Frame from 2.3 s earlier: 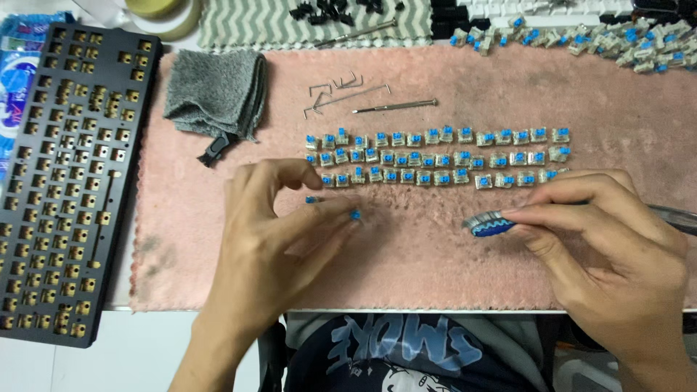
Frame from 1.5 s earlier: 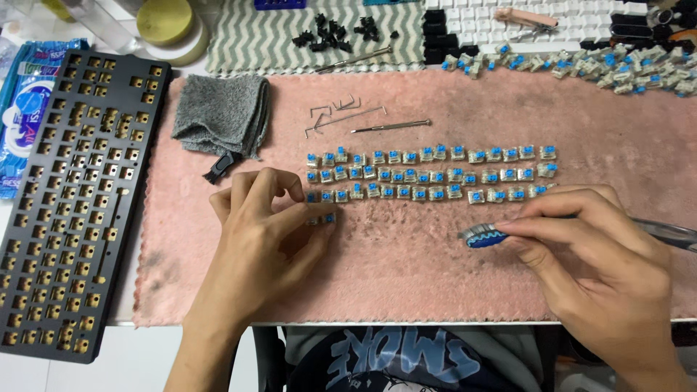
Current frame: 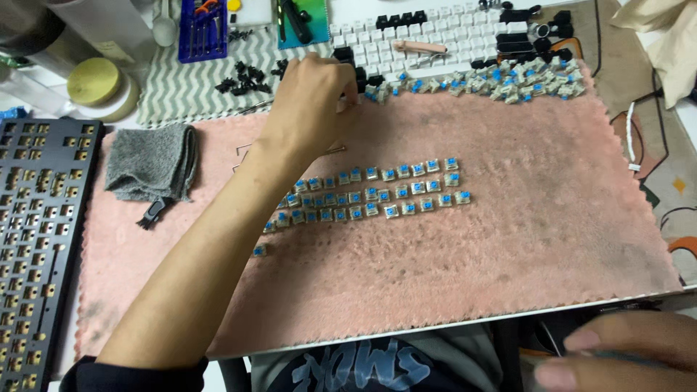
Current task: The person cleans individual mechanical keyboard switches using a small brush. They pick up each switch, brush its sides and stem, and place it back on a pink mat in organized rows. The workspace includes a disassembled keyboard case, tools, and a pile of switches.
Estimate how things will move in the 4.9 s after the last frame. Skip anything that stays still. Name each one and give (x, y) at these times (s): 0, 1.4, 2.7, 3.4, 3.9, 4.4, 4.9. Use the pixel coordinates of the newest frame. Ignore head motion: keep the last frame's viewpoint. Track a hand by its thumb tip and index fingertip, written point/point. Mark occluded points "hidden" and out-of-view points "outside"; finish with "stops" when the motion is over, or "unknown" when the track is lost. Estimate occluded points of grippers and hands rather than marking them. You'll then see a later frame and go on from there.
blue and silver toothbrush: hidden (487, 220) (463, 230) (465, 229) (452, 232) (481, 216) (512, 207)
blue-stem keyboard switch: hidden (348, 270) (352, 275) (343, 273) (343, 281) (342, 286) hidden
left hand: (340, 106)/(348, 107) (341, 276)/(350, 253) (348, 284)/(358, 261) (350, 289)/(352, 257) (354, 304)/(346, 275) (320, 269)/(316, 266) (440, 329)/(415, 334)
right hand: outside/(542, 368) (413, 227)/(408, 230) (395, 265)/(395, 263) (392, 248)/(393, 248) (393, 263)/(382, 260) (413, 233)/(412, 228) (447, 203)/(453, 200)

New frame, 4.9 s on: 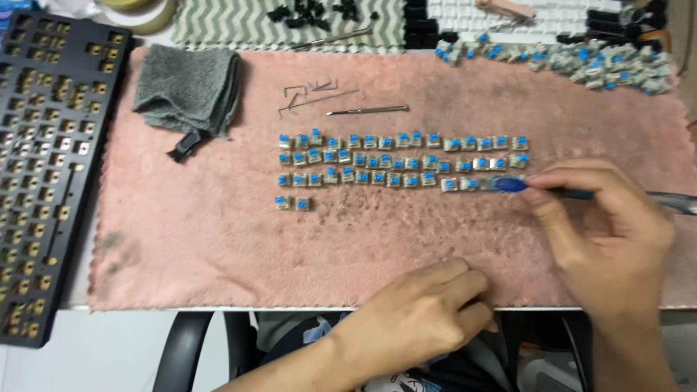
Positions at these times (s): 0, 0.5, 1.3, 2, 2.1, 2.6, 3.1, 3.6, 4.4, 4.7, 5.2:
blue and silver toothbrush: (610, 196) (595, 188) (609, 190) (613, 193) (613, 192) (629, 150) (515, 39) (491, 196) (623, 227) (586, 216) (543, 205)
blue-stem keyboard switch: hidden hidden hidden hidden hidden hidden (448, 51) (398, 206) (423, 260) (416, 257) (415, 246)
left hand: (494, 312)/(463, 313) (386, 275)/(413, 261) (330, 223)/(314, 194) (325, 217)/(337, 208) (323, 221)/(342, 209) (323, 220)/(338, 205) (397, 286)/(393, 264) (381, 231)/(407, 188) (417, 280)/(420, 244) (410, 270)/(419, 231) (412, 261)/(417, 233)
right hand: (527, 183)/(537, 180) (537, 177)/(546, 175) (546, 177)/(557, 173) (540, 185)/(550, 180) (535, 185)/(546, 180) (511, 181)/(541, 116) (442, 74)/(457, 55) (400, 223)/(406, 202) (504, 256)/(501, 230) (468, 233)/(473, 223) (449, 236)/(453, 220)

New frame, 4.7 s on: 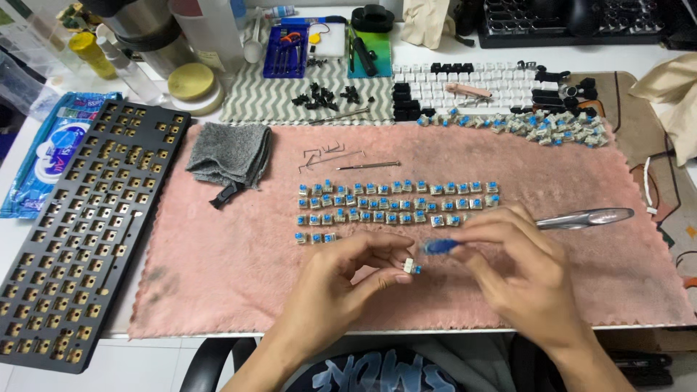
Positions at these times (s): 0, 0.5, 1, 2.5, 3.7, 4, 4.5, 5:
blue and silver toothbrush: (534, 226) (508, 226) (508, 231) (536, 237) (536, 220) (548, 218) (535, 238) (543, 218)
blue-stem keyboard switch: (412, 266) (410, 261) hidden (415, 267) (408, 254) (412, 254) (402, 265) (332, 213)
left hand: (408, 276)/(413, 246) (410, 272)/(412, 250) (397, 259)/(407, 233) (402, 264)/(420, 266) (403, 258)/(413, 247) (408, 263)/(416, 240) (400, 275)/(398, 230) (327, 214)/(334, 203)
right hand: (452, 248)/(454, 240) (440, 256)/(441, 242) (430, 259)/(434, 246) (449, 271)/(446, 263) (452, 246)/(451, 240) (457, 241)/(458, 234) (444, 269)/(438, 258) (457, 236)/(458, 230)

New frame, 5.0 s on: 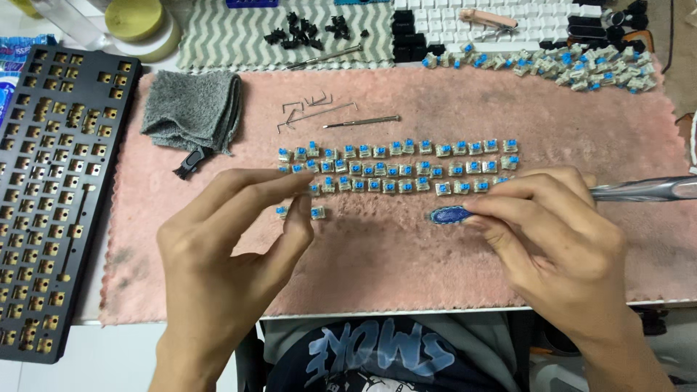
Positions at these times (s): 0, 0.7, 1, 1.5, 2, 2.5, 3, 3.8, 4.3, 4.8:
blue and silver toothbrush: (583, 195) (600, 176) (583, 70) (556, 18) (507, 181) (549, 201) (554, 210) (563, 205) (573, 201) (566, 211)
blue-stem keyboard switch: (313, 189) (341, 207) (335, 209) stops
blue-stem keyboard switch: hidden hidden hidden hidden (412, 235) (407, 234) (414, 243) (427, 250) (425, 243) (405, 245)
left hand: (303, 195)/(311, 181) (336, 223)/(331, 220) (340, 223)/(345, 204) (339, 223)/(356, 200) (397, 245)/(406, 214) (400, 245)/(405, 224) (406, 251)/(423, 227) (417, 258)/(437, 234) (416, 250)/(432, 230) (413, 270)/(392, 216)
right hand: (468, 213)/(470, 207) (496, 186)/(507, 181) (525, 105)/(494, 68) (469, 48)/(469, 28) (419, 255)/(402, 210) (452, 230)/(453, 212) (445, 251)/(450, 232) (453, 264)/(454, 240) (455, 249)/(461, 228) (450, 264)/(447, 242)

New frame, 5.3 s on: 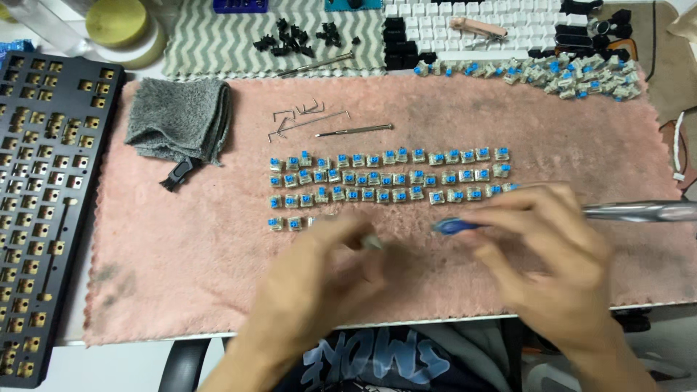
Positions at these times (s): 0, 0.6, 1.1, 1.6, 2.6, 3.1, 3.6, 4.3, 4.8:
blue and silver toothbrush: (577, 213) (625, 200) (629, 170) (624, 170) (582, 58) (587, 101) (555, 211) (597, 233) (603, 240)
blue-stem keyboard switch: (372, 242) (333, 216) (348, 220) (353, 230) (347, 221) stops
blue-stem keyboard switch: hidden hidden hidden hidden hidden (488, 113) (432, 247) (451, 273) (445, 269)
left hand: (381, 270)/(374, 227) (328, 228)/(330, 210) (349, 234)/(344, 235) (362, 246)/(368, 224) (353, 233)/(354, 218) (391, 257)/(401, 246) (420, 255)/(434, 216) (442, 282)/(455, 257) (435, 284)/(438, 207)
right hand: (458, 234)/(465, 216) (521, 199)/(534, 175) (485, 182)/(511, 148) (501, 176)/(523, 149) (534, 94)/(499, 57) (512, 124)/(494, 105) (459, 287)/(450, 212) (487, 273)/(486, 256) (468, 287)/(487, 270)

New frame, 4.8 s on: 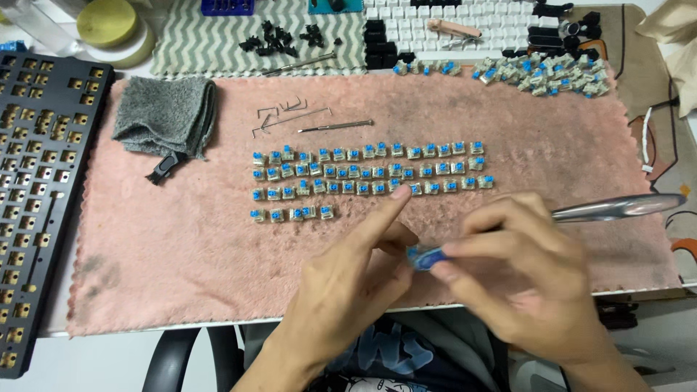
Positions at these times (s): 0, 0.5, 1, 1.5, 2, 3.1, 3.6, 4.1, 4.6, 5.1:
blue and silver toothbrush: (550, 219) (543, 215) (547, 202) (575, 188) (605, 155) (534, 211) (554, 243) (547, 243) (570, 228) (566, 228)
blue-stem keyboard switch: (412, 253) (410, 247) (408, 240) (367, 212) hidden (345, 211) stops
blue-stem keyboard switch: hidden hidden hidden hidden hidden (439, 235) (438, 254) (436, 263) (428, 263) (419, 279)
left hand: (405, 269)/(403, 193) (414, 267)/(404, 192) (404, 257)/(409, 214) (364, 223)/(376, 196) (343, 232)/(361, 194) (437, 248)/(455, 224) (434, 276)/(429, 247) (437, 280)/(421, 242) (422, 269)/(416, 236) (417, 290)/(414, 262)
right hand: (434, 268)/(450, 251) (428, 257)/(438, 247) (447, 234)/(461, 217) (480, 205)/(496, 194) (506, 191)/(519, 141) (451, 251)/(454, 234) (475, 268)/(479, 251) (473, 288)/(476, 272) (455, 266)/(462, 254) (459, 270)/(461, 257)

